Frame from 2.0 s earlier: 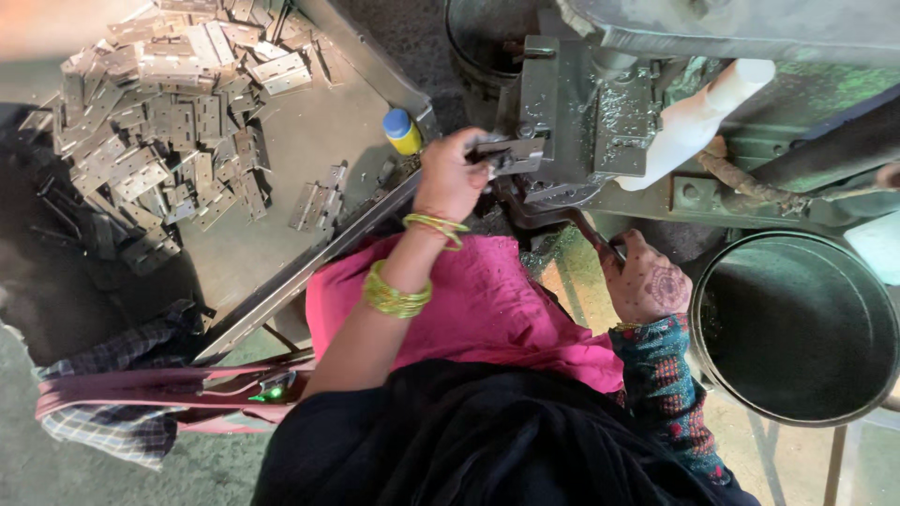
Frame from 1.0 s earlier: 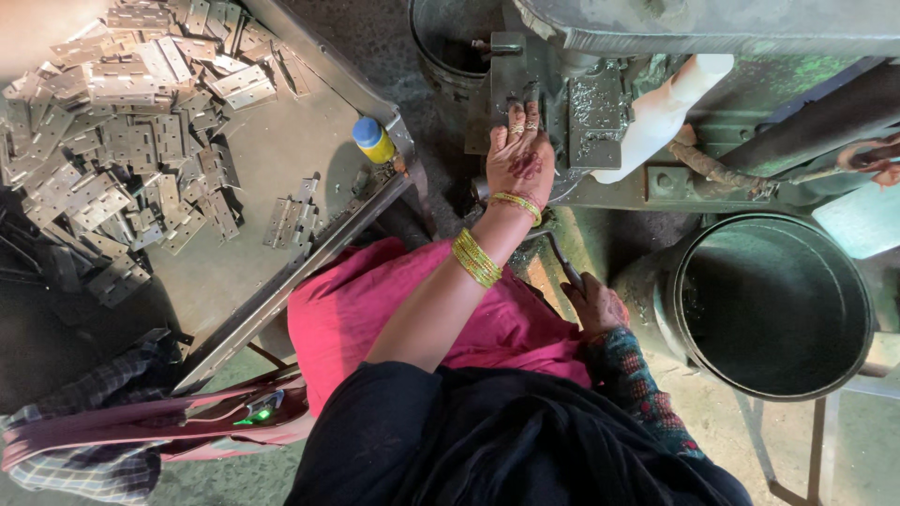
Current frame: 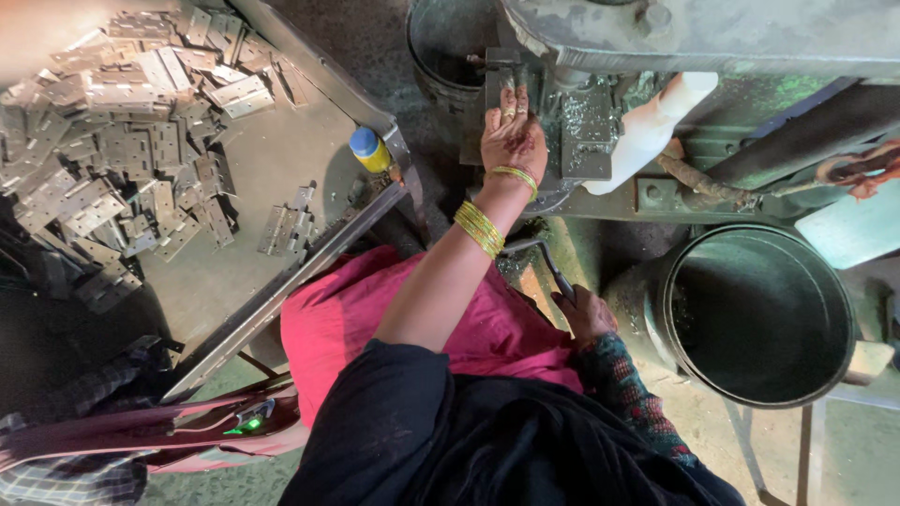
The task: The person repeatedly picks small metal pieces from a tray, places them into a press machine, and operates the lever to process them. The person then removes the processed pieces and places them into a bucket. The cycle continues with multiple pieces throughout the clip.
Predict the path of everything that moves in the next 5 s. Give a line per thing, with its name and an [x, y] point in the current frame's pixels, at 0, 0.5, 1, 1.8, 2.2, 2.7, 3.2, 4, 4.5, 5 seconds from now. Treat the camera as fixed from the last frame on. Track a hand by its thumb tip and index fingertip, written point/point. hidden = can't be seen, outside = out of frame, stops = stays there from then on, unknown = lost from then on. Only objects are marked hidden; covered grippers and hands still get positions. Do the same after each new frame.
bent metal lever handle: [553, 264] [555, 241] [558, 239] [562, 244] [551, 264] [550, 265] [546, 266] [575, 242] [581, 233] [554, 247]
steel hinge: [516, 84] [528, 193] [524, 153] [522, 107] [516, 109] [512, 91] [488, 103] hidden hidden hidden
steel hinge: [284, 231] [284, 231] [284, 231] [284, 231] [284, 231] [284, 231] [284, 231] hidden hidden [518, 169]
left hand: [528, 133]/[525, 117] [531, 204]/[539, 190] [530, 173]/[524, 162] [532, 157]/[529, 134] [526, 156]/[523, 143] [521, 144]/[519, 136] [508, 169]/[505, 133] [307, 236]/[287, 233] [267, 253]/[261, 232] [513, 185]/[517, 153]
right hand: [550, 294]/[568, 300] [571, 246]/[583, 238] [568, 252]/[582, 242] [563, 275]/[583, 262] [552, 293]/[571, 296] [551, 290]/[568, 291] [550, 291]/[568, 288] [576, 258]/[587, 247] [582, 251]/[597, 244] [575, 255]/[585, 257]

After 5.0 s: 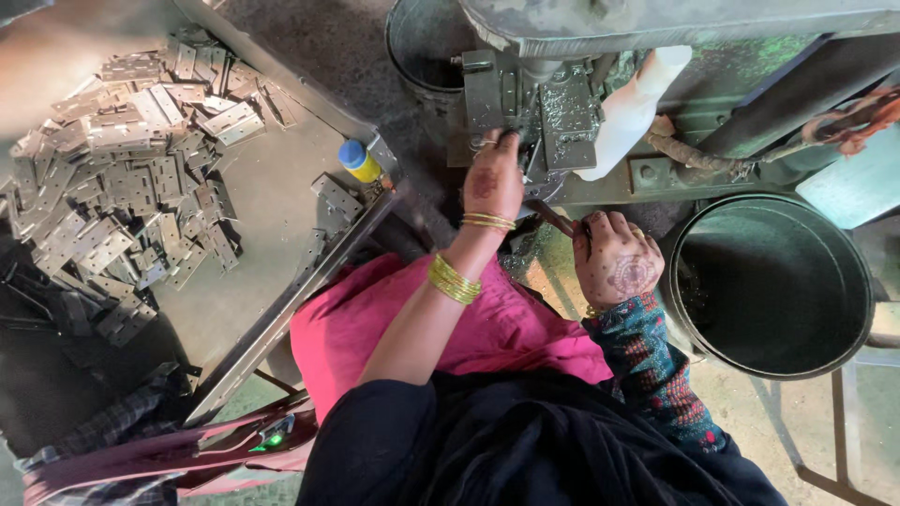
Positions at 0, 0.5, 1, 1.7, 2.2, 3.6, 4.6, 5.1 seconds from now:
bent metal lever handle: [555, 219] [552, 220] [556, 219] [558, 238] [557, 253] [557, 247] [544, 235] [550, 236]
steel hinge: [509, 143] [505, 136] [513, 148] [504, 103] [501, 97] [480, 86] [503, 143] [494, 121]
left hand: [510, 164]/[510, 132] [526, 175]/[510, 161] [523, 187]/[529, 155] [521, 147]/[509, 123] [518, 140]/[510, 123] [517, 136]/[510, 115] [517, 182]/[516, 164] [515, 147]/[508, 127]
right hand: [577, 225]/[588, 225] [572, 228]/[584, 229] [576, 229]/[588, 227] [570, 267]/[589, 262] [559, 276]/[579, 282] [574, 269]/[595, 259] [569, 229]/[580, 214] [558, 259]/[577, 240]

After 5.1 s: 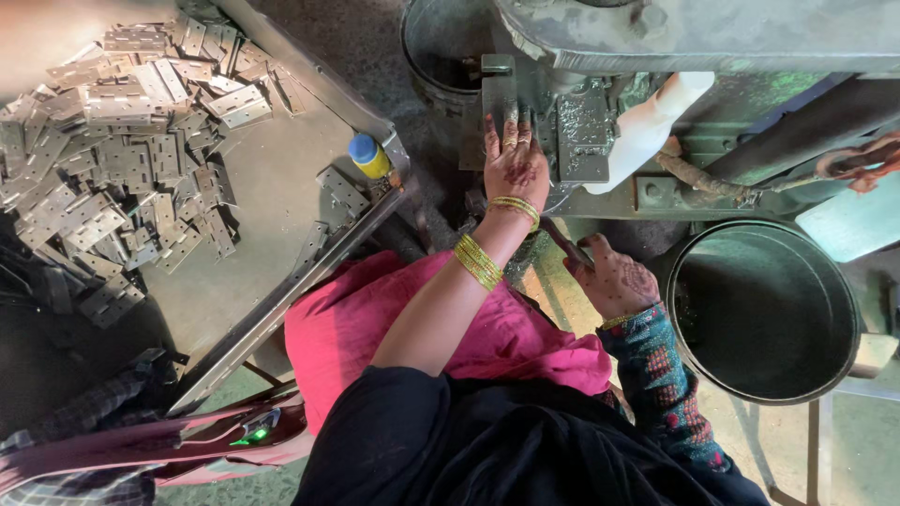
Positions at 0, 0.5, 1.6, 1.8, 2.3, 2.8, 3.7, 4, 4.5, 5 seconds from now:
bent metal lever handle: [565, 243] [565, 254] [581, 233] [574, 225] [607, 216] stops
white plastic bottle: [644, 132] [644, 132] [644, 132] [644, 132] [644, 139] [660, 184] [633, 432] [655, 357] [676, 364] [653, 364]
left hand: [536, 148]/[529, 126] [531, 139]/[525, 114] [439, 237]/[442, 202] [332, 300]/[314, 281] [300, 358]/[273, 338] [283, 418]/[247, 396] [694, 416]/[718, 352] [703, 369]/[677, 289] [641, 360]/[645, 284] [607, 383]/[576, 293]
right hand: [569, 267]/[589, 249] [567, 284]/[589, 284] [586, 257]/[602, 244] [581, 249]/[596, 224] [635, 111]/[690, 88] [654, 155]/[691, 126] [619, 357]/[630, 309] [605, 331]/[610, 299] [609, 355]/[623, 318] [598, 363]/[608, 325]

